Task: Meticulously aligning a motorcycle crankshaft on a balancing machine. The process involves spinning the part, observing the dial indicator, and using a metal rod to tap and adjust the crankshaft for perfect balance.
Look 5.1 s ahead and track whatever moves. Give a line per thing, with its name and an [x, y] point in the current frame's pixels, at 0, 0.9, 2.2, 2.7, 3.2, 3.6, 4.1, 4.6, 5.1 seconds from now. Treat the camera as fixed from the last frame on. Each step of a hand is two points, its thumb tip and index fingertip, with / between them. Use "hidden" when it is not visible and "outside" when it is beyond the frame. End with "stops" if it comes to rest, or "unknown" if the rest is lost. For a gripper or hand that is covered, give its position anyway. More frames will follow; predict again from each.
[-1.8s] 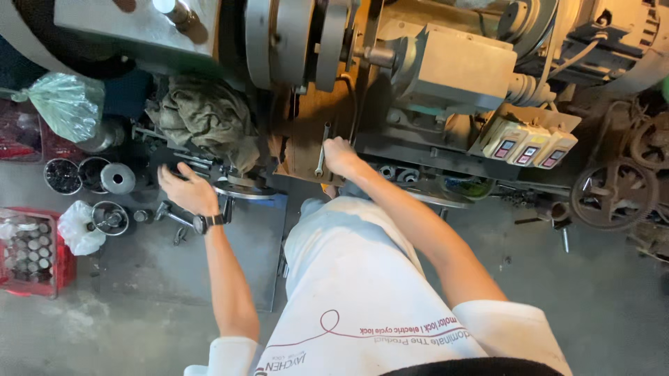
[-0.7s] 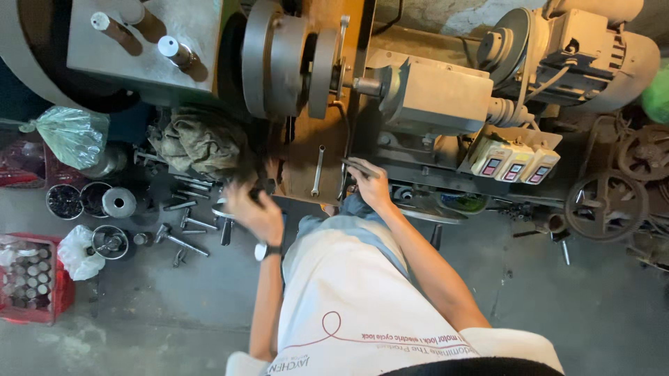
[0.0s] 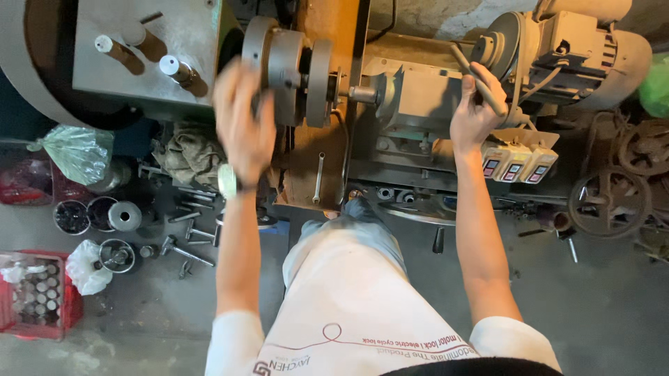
metal rod: [479, 79] [477, 80] hidden [475, 38] [477, 35] [476, 39] [466, 42] [471, 35] [470, 37]
left hand: [267, 96]/[256, 75] [266, 58]/[249, 36] [271, 32]/[253, 33] [268, 104]/[239, 87] [283, 21]/[260, 6] [259, 144]/[252, 132] [204, 210]/[188, 212] [285, 12]/[273, 18] [255, 184]/[247, 175]
right hand: [472, 80]/[472, 70] [471, 79]/[471, 72] outside [455, 45]/[456, 56] stops

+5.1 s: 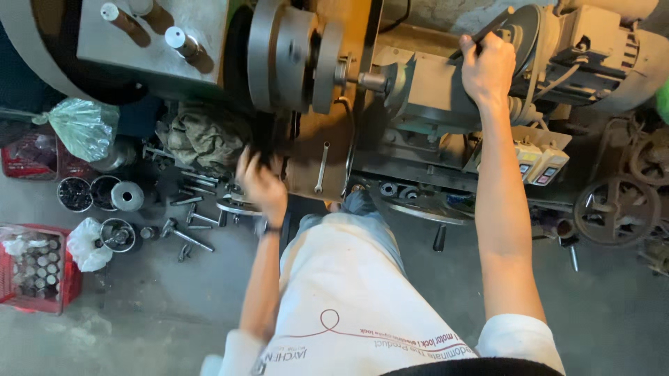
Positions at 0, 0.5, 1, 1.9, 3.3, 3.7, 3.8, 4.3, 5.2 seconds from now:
metal rod: [489, 28] [489, 29] [492, 25] [489, 29] [359, 5] [489, 15] [500, 27] [503, 22] [505, 20]
left hand: [258, 168]/[250, 159] [161, 184]/[153, 180] unknown
right hand: [468, 38]/[470, 51] [470, 41]/[471, 49] [469, 36]/[470, 50] [470, 39]/[470, 54] outside/[355, 1] [483, 12]/[490, 29] [481, 15]/[493, 42] [489, 14]/[494, 43] [490, 19]/[496, 46]

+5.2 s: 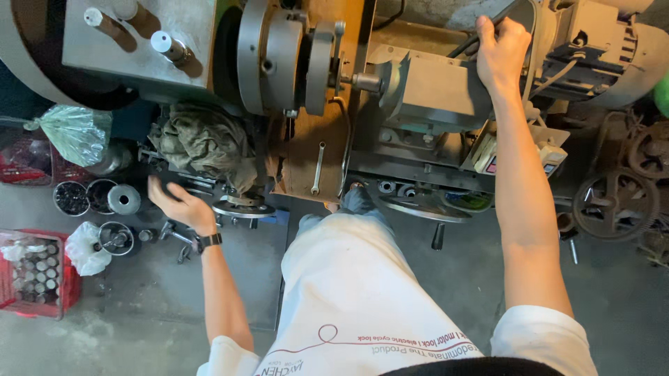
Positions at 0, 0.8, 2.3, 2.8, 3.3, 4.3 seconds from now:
left hand: [175, 187]/[161, 180] [266, 107]/[239, 92] outside/[257, 1] [257, 124]/[245, 111] [264, 94]/[234, 79] outside

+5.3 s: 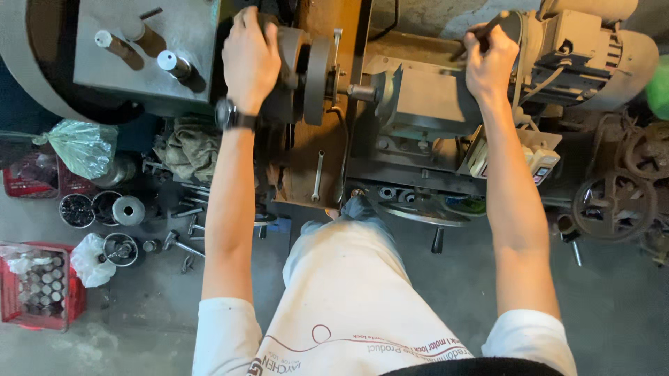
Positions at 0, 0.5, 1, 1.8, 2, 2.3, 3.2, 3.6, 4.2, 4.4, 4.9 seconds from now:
metal rod: [486, 29] [379, 4] [469, 27] [483, 35] [482, 34] [482, 36] [492, 30] [485, 32] [488, 35] [490, 33] [492, 32]
small chrome handwheel: [261, 218] [261, 218] [261, 218] [261, 218] [261, 218] [261, 218] [261, 218] [261, 218] [246, 215] [248, 213] [252, 227]
left hand: [271, 26]/[255, 13] [279, 11]/[257, 19] [266, 62]/[243, 42] [263, 57]/[241, 40] [260, 128]/[239, 115] [229, 211]/[214, 213] [268, 44]/[250, 32] [218, 225]/[194, 230] [238, 219]/[220, 220] [242, 216]/[213, 222] [283, 5]/[270, 5]
right hand: [473, 33]/[469, 37] outside [455, 30]/[457, 32] [469, 33]/[474, 52] [469, 32]/[477, 49] [470, 35]/[471, 49] [475, 33]/[473, 47] [471, 32]/[473, 49] [473, 34]/[477, 52] [475, 33]/[478, 52] [475, 31]/[473, 42]

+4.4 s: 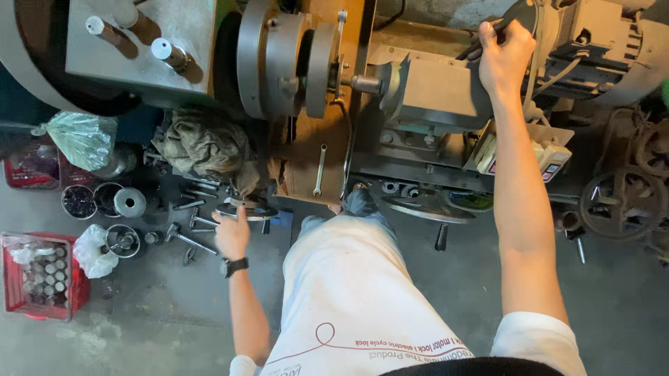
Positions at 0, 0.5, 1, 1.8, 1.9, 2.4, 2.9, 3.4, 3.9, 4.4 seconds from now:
metal rod: [501, 23] [503, 22] [502, 18] [500, 25] [500, 24] [510, 23] [503, 22] [455, 5] [348, 13] [486, 22]
small chrome handwheel: [248, 212] [246, 232] [246, 232] [245, 216] [247, 216] [253, 226] stops
left hand: [243, 213]/[214, 218] outside [260, 159]/[245, 145] [240, 214]/[211, 219] [247, 214]/[209, 215] outside [267, 148]/[246, 134] [277, 3]/outside [276, 5]/[251, 18] [265, 112]/[234, 98]
right hand: [485, 23]/[488, 44] [486, 21]/[483, 33] [483, 26]/[481, 37] [484, 28]/[480, 38] [485, 29]/[479, 38] [491, 21]/[489, 34] [487, 24]/[481, 35] [450, 6]/outside outside [475, 21]/[479, 37]

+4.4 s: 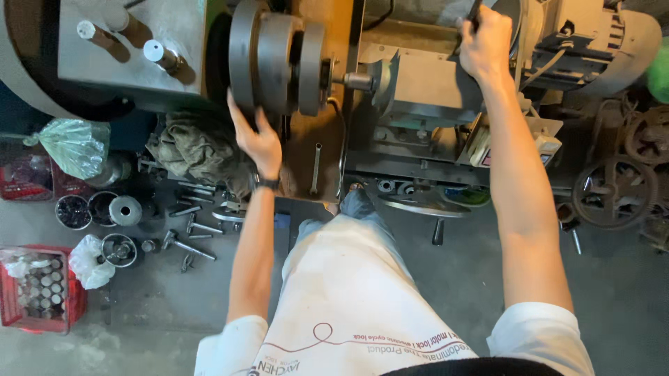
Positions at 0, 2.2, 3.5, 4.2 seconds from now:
metal rod: [474, 15] [466, 4] [468, 2] outside
left hand: [258, 111]/[227, 98] [256, 86]/[228, 66] [267, 3]/outside [265, 6]/[243, 5]
right hand: [463, 14]/[468, 30] [455, 10]/[459, 15] outside/[457, 17] outside

